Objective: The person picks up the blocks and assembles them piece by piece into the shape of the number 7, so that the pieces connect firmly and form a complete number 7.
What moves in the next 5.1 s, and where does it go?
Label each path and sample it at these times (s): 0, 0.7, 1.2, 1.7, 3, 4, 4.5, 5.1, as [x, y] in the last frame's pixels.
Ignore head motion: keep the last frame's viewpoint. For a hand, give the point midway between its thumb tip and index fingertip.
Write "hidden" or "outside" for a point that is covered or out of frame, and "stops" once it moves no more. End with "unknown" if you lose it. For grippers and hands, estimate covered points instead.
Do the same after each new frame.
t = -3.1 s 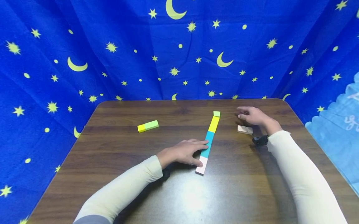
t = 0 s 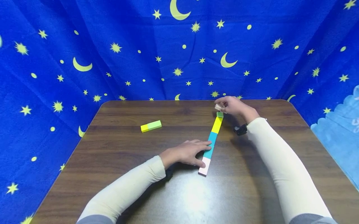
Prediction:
pale wooden rectangular block: [219, 108] [204, 112] [205, 113] [208, 114] stops
right hand: [217, 107] [201, 111] [203, 113] [206, 113] [213, 112] [215, 111] [216, 109] [217, 116]

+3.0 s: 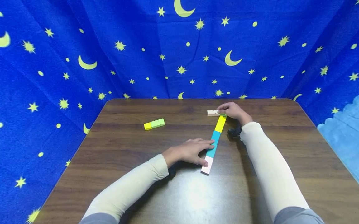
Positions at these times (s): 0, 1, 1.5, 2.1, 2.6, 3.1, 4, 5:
light green rectangular block: [158, 123] [158, 123] [158, 123] [158, 123] [158, 123] [158, 123] [158, 123] [171, 119]
left hand: [211, 156] [211, 155] [210, 152] [203, 153] [178, 149] [163, 129] [157, 124] [169, 119]
right hand: [217, 110] [219, 110] [220, 108] [221, 115] [218, 117] stops

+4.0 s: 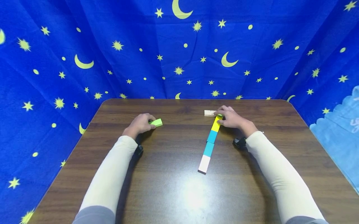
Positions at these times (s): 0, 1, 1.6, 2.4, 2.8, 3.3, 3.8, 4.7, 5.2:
light green rectangular block: [156, 123] [169, 119] [185, 116] [195, 113] [197, 113] stops
left hand: [154, 124] [166, 119] [183, 115] [194, 113] [194, 112] [195, 112] [196, 111] [193, 108] [191, 104]

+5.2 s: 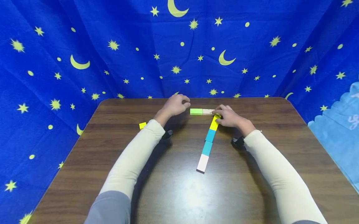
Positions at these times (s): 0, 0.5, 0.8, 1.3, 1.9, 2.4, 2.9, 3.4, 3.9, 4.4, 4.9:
small yellow cube: [142, 126] [142, 126] [142, 126] [142, 126] [143, 126] [144, 125] [147, 120] [156, 115] [162, 110] [168, 110] [179, 110]
left hand: [188, 103] [170, 114] [161, 122] [151, 128] [143, 124] [144, 126] [146, 120] [154, 115] [161, 111] [167, 111] [177, 111]

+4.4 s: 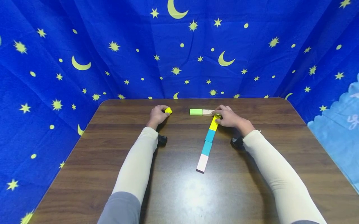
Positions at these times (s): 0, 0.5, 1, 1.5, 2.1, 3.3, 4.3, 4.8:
small yellow cube: [168, 111] [179, 111] [184, 112] [186, 112] stops
left hand: [167, 111] [177, 111] [183, 111] [186, 111] [187, 111] [203, 152] [203, 157] [201, 153]

